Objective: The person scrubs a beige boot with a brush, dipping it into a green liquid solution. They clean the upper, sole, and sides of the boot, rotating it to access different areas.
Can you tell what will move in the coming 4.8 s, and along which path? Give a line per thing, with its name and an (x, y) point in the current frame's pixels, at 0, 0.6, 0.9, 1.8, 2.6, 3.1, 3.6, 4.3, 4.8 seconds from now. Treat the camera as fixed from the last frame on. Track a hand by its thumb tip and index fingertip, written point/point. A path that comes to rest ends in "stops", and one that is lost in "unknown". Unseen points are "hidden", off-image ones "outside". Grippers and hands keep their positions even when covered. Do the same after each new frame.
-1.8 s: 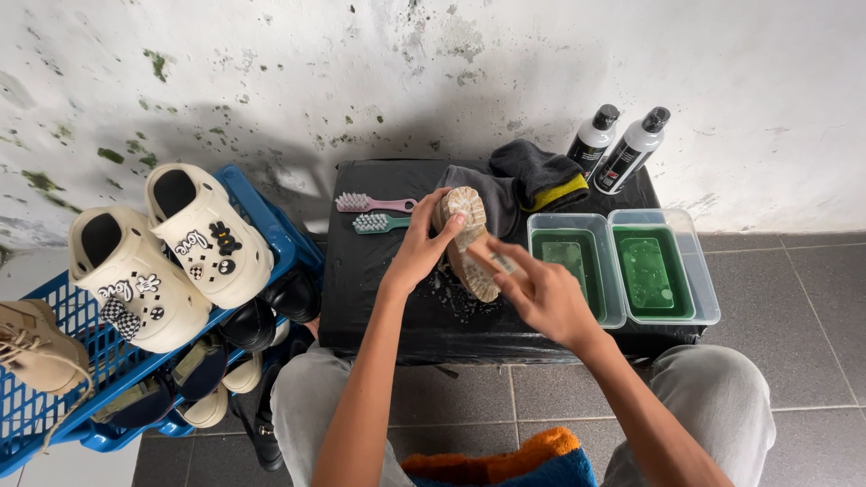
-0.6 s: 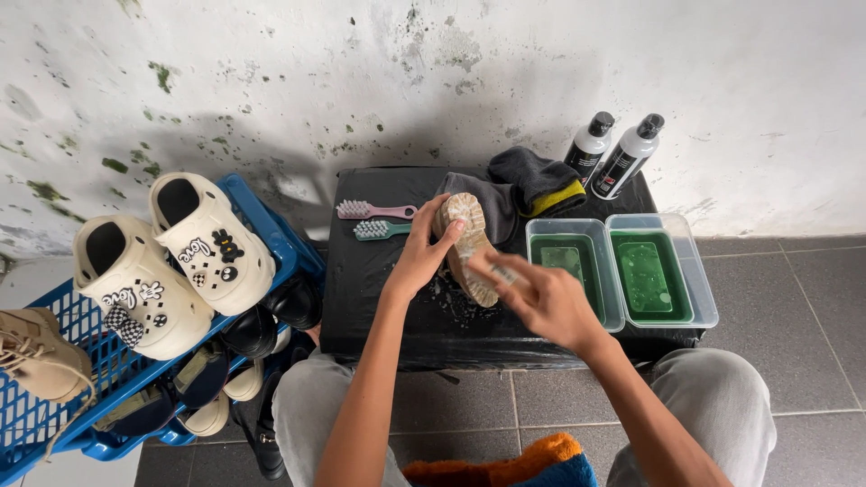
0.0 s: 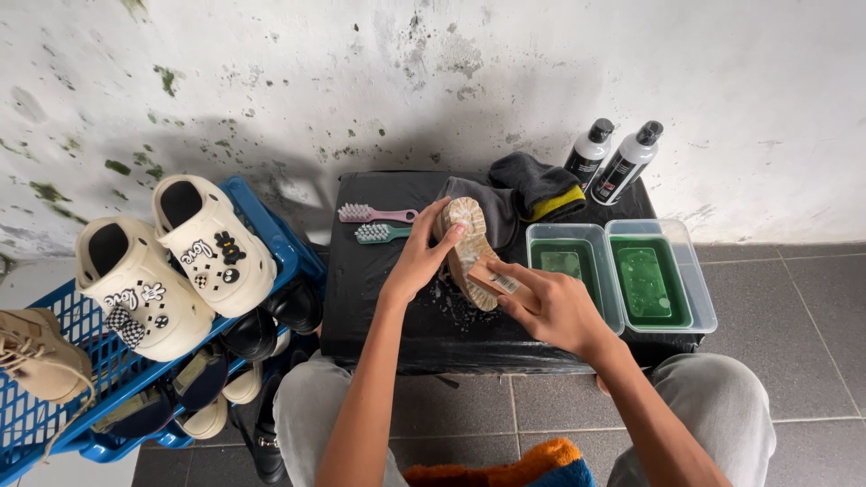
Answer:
wooden scrub brush: (495, 281) (512, 251) (500, 246) (501, 258) (500, 260) (494, 262) (498, 247) (494, 256) (490, 261)
left hand: (466, 222)/(448, 197) (462, 224)/(451, 197) (464, 222)/(451, 196) (462, 222)/(448, 196) (464, 223)/(448, 195) (463, 221)/(449, 197) (460, 221)/(445, 195) (458, 247)/(421, 199) (454, 246)/(429, 215)
right hand: (503, 301)/(494, 267) (508, 270)/(510, 229) (495, 270)/(502, 227) (501, 276)/(500, 245) (499, 280)/(498, 251) (492, 282)/(494, 250) (492, 266)/(500, 233) (493, 277)/(495, 243) (490, 283)/(491, 246)

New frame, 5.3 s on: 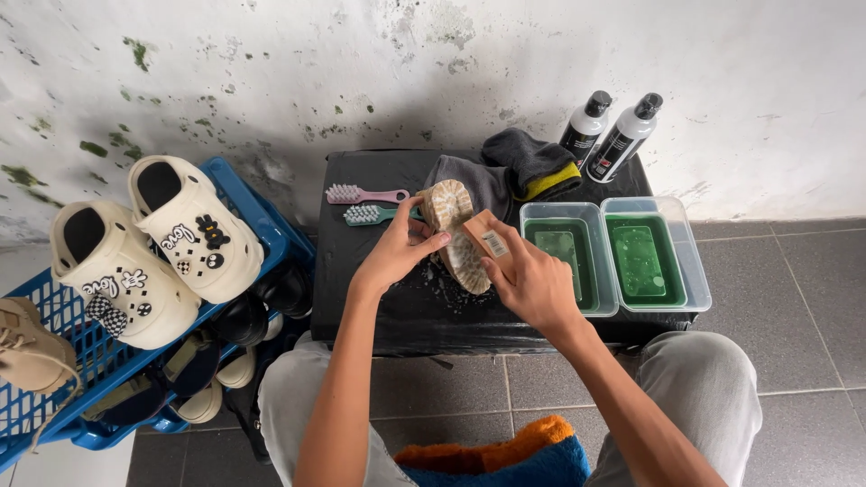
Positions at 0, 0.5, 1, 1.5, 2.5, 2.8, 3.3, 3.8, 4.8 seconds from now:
left hand: (445, 232)/(419, 199) (443, 229)/(420, 208) (442, 233)/(429, 231) stops

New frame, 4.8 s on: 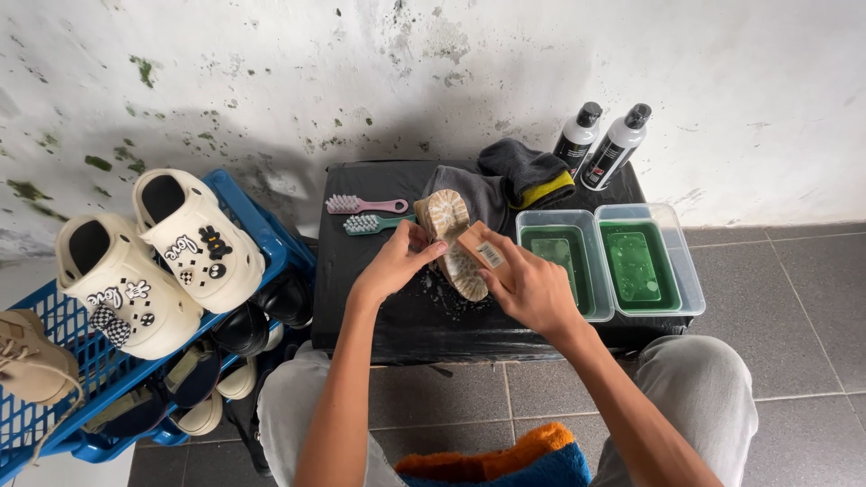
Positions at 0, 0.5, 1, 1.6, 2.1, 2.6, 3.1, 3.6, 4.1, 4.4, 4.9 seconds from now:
wooden scrub brush: (487, 252) (491, 243) (491, 245) (486, 218) (477, 217) (475, 229) (478, 219) (497, 212) (495, 216) (486, 224) (500, 225)
left hand: (441, 241)/(424, 238) (444, 238)/(423, 232) (435, 236)/(420, 235) (443, 239)/(422, 223) (446, 240)/(425, 220) (447, 238)/(423, 219) (449, 237)/(425, 218) (447, 234)/(425, 218) (453, 234)/(411, 218) (451, 233)/(416, 218) (461, 234)/(411, 208)
right hand: (484, 275)/(484, 236) (488, 264)/(492, 224) (488, 265)/(490, 227) (483, 232)/(484, 193) (477, 238)/(479, 191) (474, 251)/(476, 204) (473, 237)/(479, 196) (491, 229)/(499, 189) (494, 227)/(497, 189) (489, 233)/(487, 200) (512, 230)/(503, 192)

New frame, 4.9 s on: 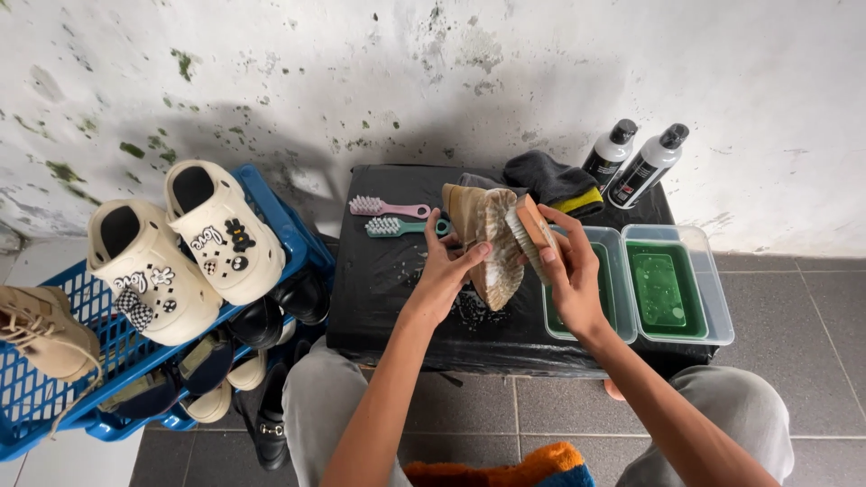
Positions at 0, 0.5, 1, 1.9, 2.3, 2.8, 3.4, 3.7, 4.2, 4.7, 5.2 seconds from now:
small beige boot: (483, 243) (492, 247) (485, 242) (478, 236) (477, 237) (475, 235) (470, 228) (471, 234) (471, 237) (451, 233) (455, 233)
wooden scrub brush: (534, 238) (541, 240) (542, 235) (546, 241) (544, 240) (538, 248) (539, 250) (540, 245) (554, 238) (713, 217) (672, 264)
left hand: (492, 244)/(440, 214) (491, 222)/(465, 217) (500, 216)/(455, 215) (516, 237)/(453, 208) (516, 237)/(454, 211) (511, 238)/(449, 206) (510, 243)/(428, 201) (510, 235)/(440, 205) (498, 220)/(445, 211) (419, 220)/(438, 208) (422, 221)/(441, 211)
right hand: (547, 245)/(539, 205) (542, 258)/(545, 210) (550, 247)/(550, 204) (554, 255)/(552, 210) (544, 256)/(553, 208) (543, 274)/(547, 217) (542, 271)/(543, 215) (539, 268)/(541, 214) (552, 263)/(552, 225) (711, 222)/(710, 190) (670, 269)/(669, 254)

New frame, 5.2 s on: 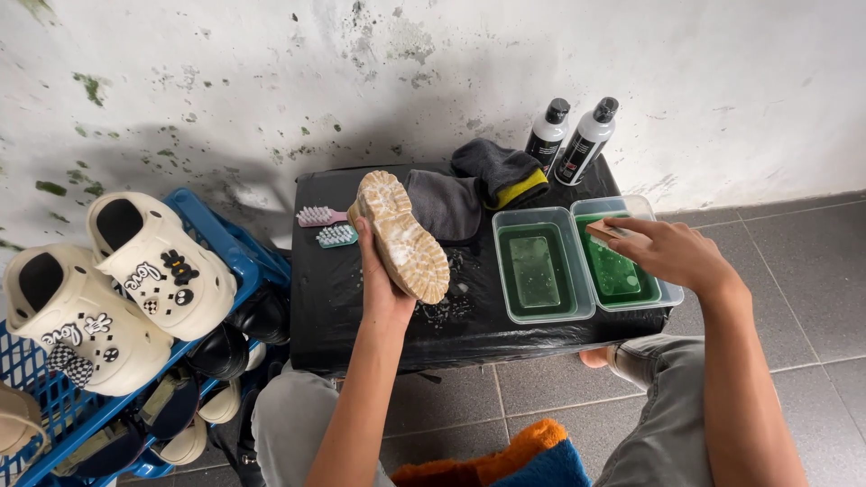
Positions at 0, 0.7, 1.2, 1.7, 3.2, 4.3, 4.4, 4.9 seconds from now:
small beige boot: (399, 235) (422, 242) (440, 241) (421, 234) (422, 235) (425, 248) (423, 248) (407, 262)
wooden scrub brush: (616, 235) (580, 199) (504, 242) (499, 249) (499, 248) (493, 249) (490, 250) (476, 268)
left hand: (360, 229)/(384, 214) (391, 210)/(407, 221) (471, 234)/(413, 216) (459, 239)/(385, 203) (459, 244)/(389, 203) (439, 236)/(395, 211) (432, 233)/(396, 212) (402, 243)/(389, 230)
right hand: (614, 240)/(613, 226) (571, 220)/(575, 178) (502, 267)/(496, 225) (496, 272)/(487, 242) (497, 278)/(486, 242) (505, 267)/(490, 230) (502, 271)/(488, 233) (490, 278)/(465, 247)

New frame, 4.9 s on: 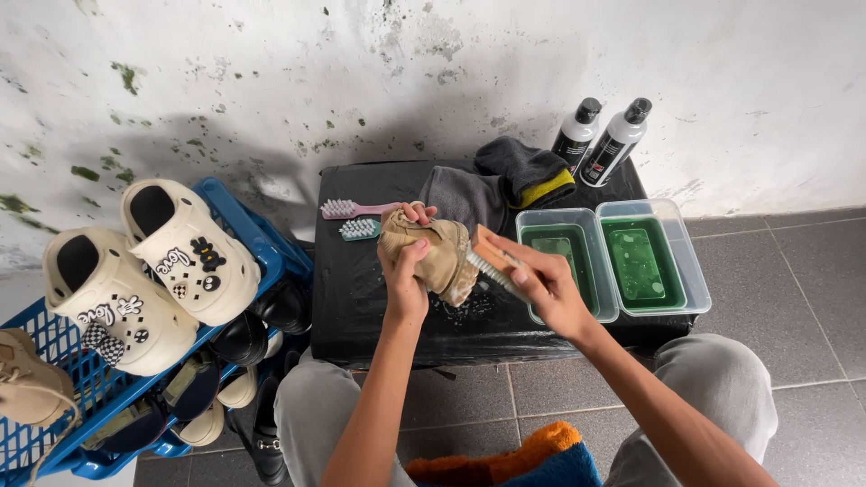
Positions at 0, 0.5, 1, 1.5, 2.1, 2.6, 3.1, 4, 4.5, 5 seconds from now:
small beige boot: (433, 254) (430, 266) (427, 264) (422, 263) (430, 259) (430, 256) (421, 252) (419, 257) (441, 278) (429, 279)
wooden scrub brush: (501, 264) (493, 286) (494, 283) (501, 278) (484, 302) (484, 295) (486, 274) (517, 264) (510, 290) (518, 258)
left hand: (428, 234)/(416, 221) (417, 263)/(410, 242) (418, 251)/(409, 245) (421, 240)/(406, 249) (416, 226)/(407, 241) (415, 211)/(410, 234) (401, 213)/(392, 218) (398, 217)/(397, 234) (434, 258)/(430, 247) (397, 264)/(405, 250)
right hand: (515, 274)/(490, 242) (510, 298)/(487, 266) (511, 290)/(483, 265) (510, 307)/(486, 274) (488, 323)/(476, 306) (489, 307)/(484, 309) (496, 286)/(477, 286) (523, 277)/(513, 227) (523, 300)/(504, 264) (520, 272)/(516, 239)

